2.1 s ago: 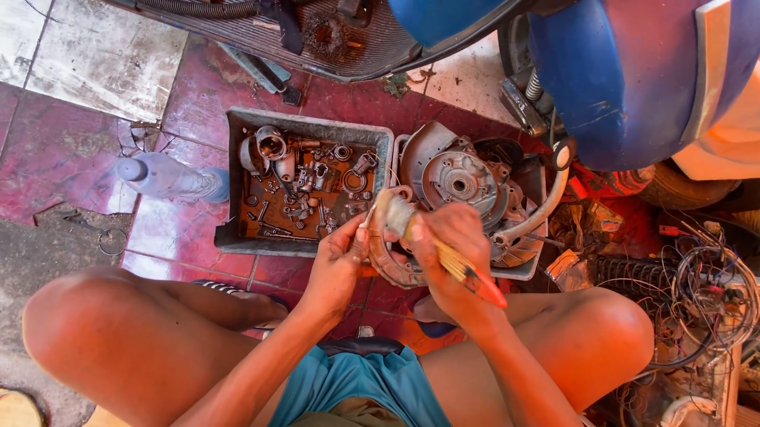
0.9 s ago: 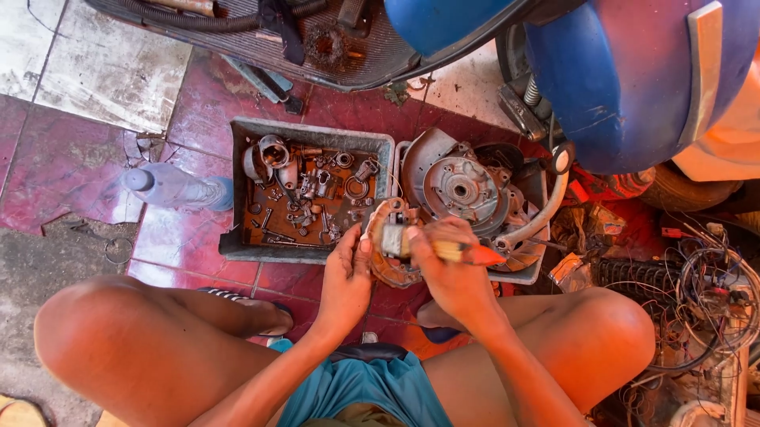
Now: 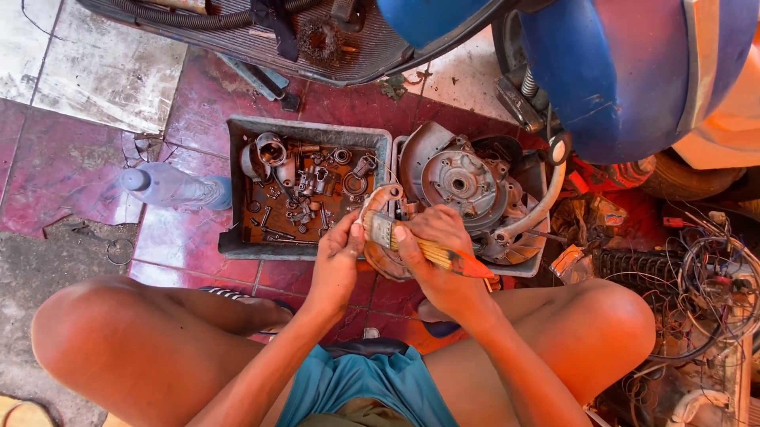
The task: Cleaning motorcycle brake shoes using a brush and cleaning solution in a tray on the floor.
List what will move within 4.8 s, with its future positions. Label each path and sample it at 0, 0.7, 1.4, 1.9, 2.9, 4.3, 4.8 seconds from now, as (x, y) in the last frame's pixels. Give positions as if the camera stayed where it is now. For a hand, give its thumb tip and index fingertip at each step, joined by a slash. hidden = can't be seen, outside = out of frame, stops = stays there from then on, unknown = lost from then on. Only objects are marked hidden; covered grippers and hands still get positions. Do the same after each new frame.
paintbrush with red-tipped yellow handle: (427, 249) (426, 260) (421, 256) (420, 253) (436, 234) (432, 244) (433, 257)
left hand: (357, 224)/(375, 211) (349, 224)/(372, 210) (356, 230)/(375, 219) (356, 230)/(374, 220) (355, 233)/(373, 218) (355, 231)/(380, 229) (345, 230)/(365, 232)
right hand: (400, 229)/(392, 233) (396, 261)/(403, 267) (393, 242)/(394, 244) (391, 230)/(389, 230) (417, 204)/(406, 220) (402, 226)/(399, 235) (397, 239)/(392, 246)

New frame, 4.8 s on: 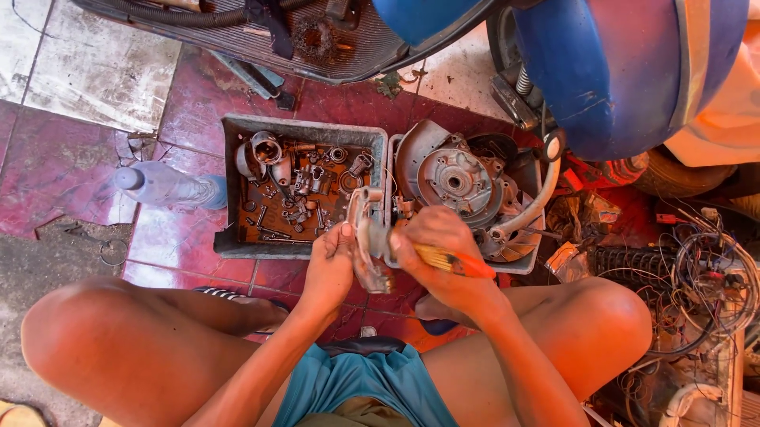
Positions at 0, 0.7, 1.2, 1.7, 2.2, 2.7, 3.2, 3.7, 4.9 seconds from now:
curved metal brake shoe: (360, 241) (352, 251) (344, 246) (347, 244) (347, 245) stops
paintbrush with red-tipped yellow handle: (429, 255) (421, 263) (417, 260) (416, 260) (414, 270) (425, 254) (439, 242) (448, 240) (444, 236)
left hand: (341, 229)/(361, 231) (344, 215)/(376, 219) (326, 210)/(359, 208) (332, 215)/(360, 209) (331, 217)/(362, 212) (329, 219)/(359, 209) (328, 219)/(362, 211) (329, 220)/(364, 212) (333, 220)/(365, 217)
right hand: (393, 238)/(388, 245) (390, 250)/(386, 261) (387, 248)/(392, 265) (383, 252)/(389, 264) (382, 259)/(379, 268) (394, 232)/(395, 236) (415, 215)/(412, 217) (429, 213)/(417, 224) (418, 209)/(418, 203)

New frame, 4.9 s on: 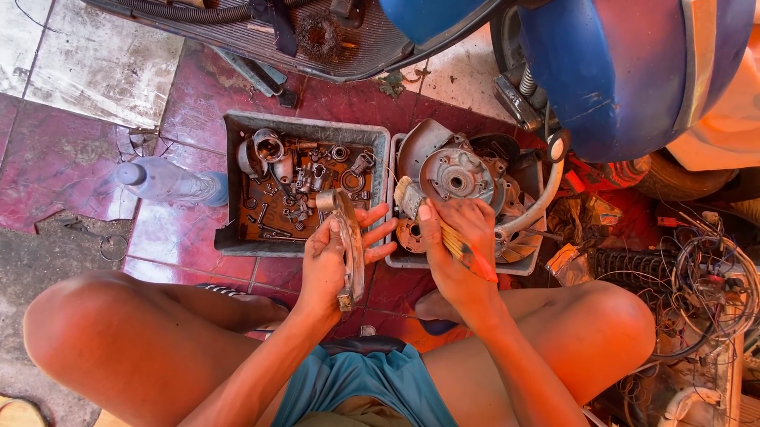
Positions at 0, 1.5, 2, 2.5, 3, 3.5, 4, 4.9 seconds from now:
paintbrush with red-tipped yellow handle: (448, 235) (418, 236) (421, 238) (406, 250) (428, 238) (407, 250) (405, 249) (471, 242)
right hand: (421, 208)/(421, 201) (402, 213)/(388, 221) (405, 214)/(401, 212) (395, 218)/(399, 220) (412, 211)/(412, 214) (397, 231)/(395, 211) (409, 235)/(396, 218) (473, 225)/(440, 214)

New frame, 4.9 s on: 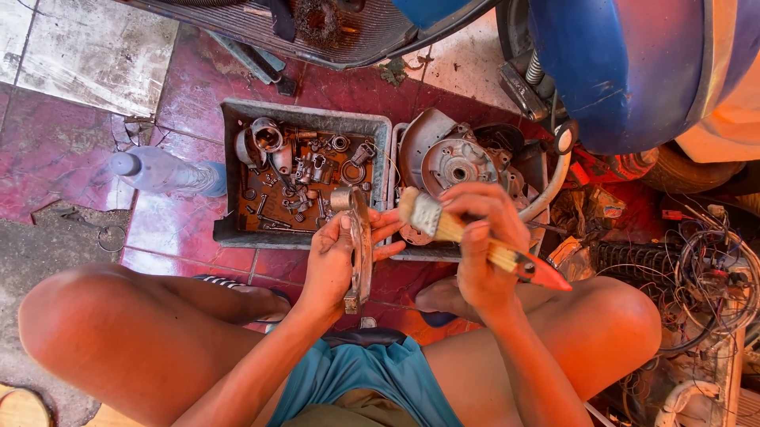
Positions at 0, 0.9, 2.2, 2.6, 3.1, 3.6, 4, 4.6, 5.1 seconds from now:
curved metal brake shoe: (361, 248) (366, 248) (369, 253) (370, 254) (373, 247) (385, 259) (371, 262) (387, 274) (396, 279)
paintbrush with red-tipped yellow handle: (477, 240) (442, 254) (460, 234) (464, 227) (475, 215) (464, 220) (468, 225) (458, 230) (463, 232)
left hand: (343, 214)/(374, 218) (365, 224)/(385, 232) (358, 224)/(384, 233) (360, 226)/(384, 235) (368, 232)/(391, 232) (362, 240)/(385, 233) (349, 235)/(378, 236) (358, 235)/(390, 236) (361, 246)/(391, 235)
right hand: (480, 222)/(445, 210) (403, 235)/(394, 224) (443, 209)/(425, 208) (448, 202)/(426, 199) (474, 183)/(434, 189) (460, 192)/(422, 201) (468, 198)/(425, 204) (455, 204)/(416, 213) (456, 206)/(421, 219)

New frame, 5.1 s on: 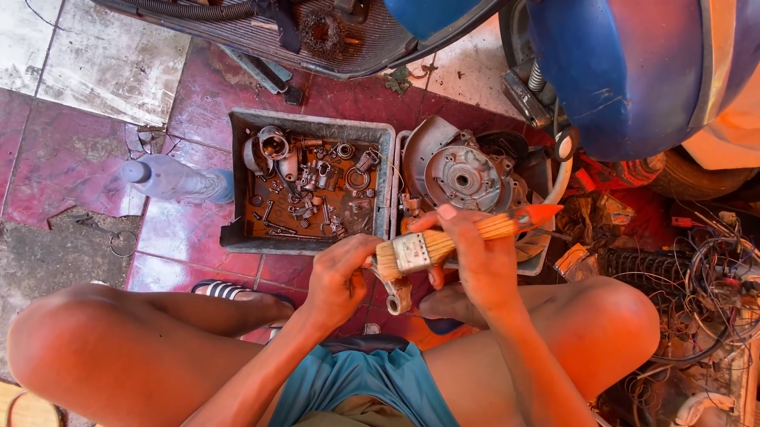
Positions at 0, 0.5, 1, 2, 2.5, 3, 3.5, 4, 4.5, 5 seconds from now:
curved metal brake shoe: (393, 285) (387, 289) (377, 286) (379, 281) (381, 285) (381, 286) (383, 281) (389, 281) (371, 269) (367, 274)
paintbrush with red-tipped yellow handle: (457, 238) (459, 240) (464, 241) (466, 239) (468, 241) (466, 245) (469, 244) (483, 236) (475, 246) (455, 256)
right hand: (449, 212)/(416, 225) (452, 211)/(417, 225) (456, 212)/(422, 229) (464, 206)/(422, 223) (459, 213)/(422, 228) (459, 217)/(420, 232) (466, 214)/(425, 226) (482, 204)/(433, 214) (476, 211)/(426, 225) (446, 227)/(408, 224)

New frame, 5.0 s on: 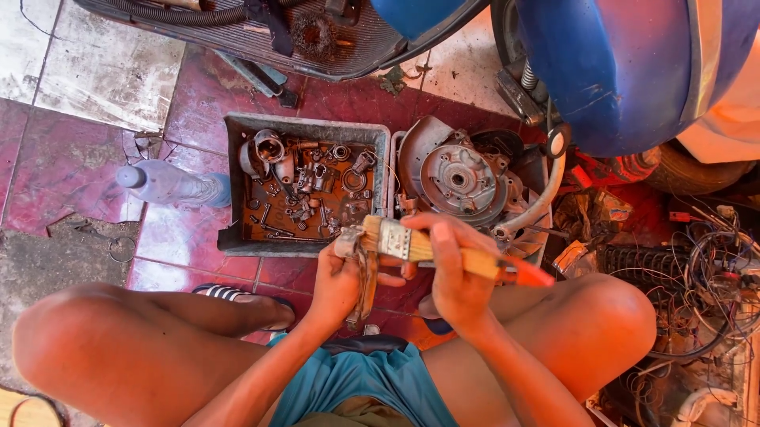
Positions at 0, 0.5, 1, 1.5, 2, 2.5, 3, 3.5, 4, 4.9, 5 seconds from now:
curved metal brake shoe: (365, 273) (364, 264) (365, 254) (356, 244) (350, 242) (365, 236) (362, 231) (358, 221) (348, 225) (349, 247) (354, 250)
paintbrush with red-tipped yellow handle: (450, 253) (435, 254) (420, 264) (448, 232) (447, 245) (423, 242) (420, 235) (419, 245) (404, 255) (413, 253) (415, 253)
left hand: (358, 240)/(375, 243) (354, 233)/(374, 243) (351, 237)/(370, 240) (341, 232)/(358, 220) (342, 228)/(355, 215) (361, 230)/(360, 212) (356, 226)/(356, 210) (347, 220)/(351, 205) (338, 216)/(347, 203) (339, 217)/(365, 215) (346, 221)/(375, 224)
right hand: (441, 225)/(403, 222) (422, 228)/(396, 217) (394, 240)/(375, 230) (430, 208)/(403, 211) (429, 211)/(405, 206) (399, 214)/(384, 207) (407, 202)/(389, 191) (381, 219)/(370, 216) (374, 242)/(365, 247) (375, 240)/(364, 238) (379, 231)/(364, 226)

